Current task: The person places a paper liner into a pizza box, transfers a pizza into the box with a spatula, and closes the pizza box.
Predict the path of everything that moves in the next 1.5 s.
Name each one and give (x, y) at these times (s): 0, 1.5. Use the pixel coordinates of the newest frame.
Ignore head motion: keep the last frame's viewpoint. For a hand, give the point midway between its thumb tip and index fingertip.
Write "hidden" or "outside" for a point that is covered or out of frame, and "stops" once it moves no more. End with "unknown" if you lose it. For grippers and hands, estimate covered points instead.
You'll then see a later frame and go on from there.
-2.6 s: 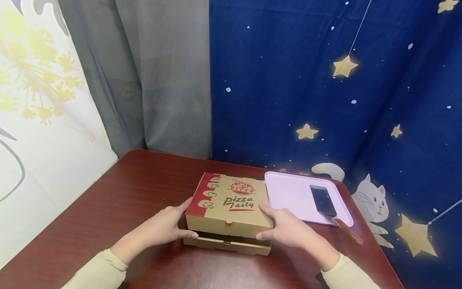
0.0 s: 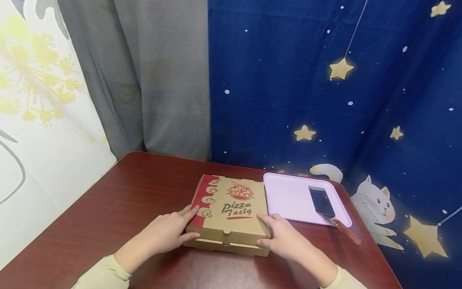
left hand: (193, 223) (197, 238)
right hand: (253, 230) (242, 244)

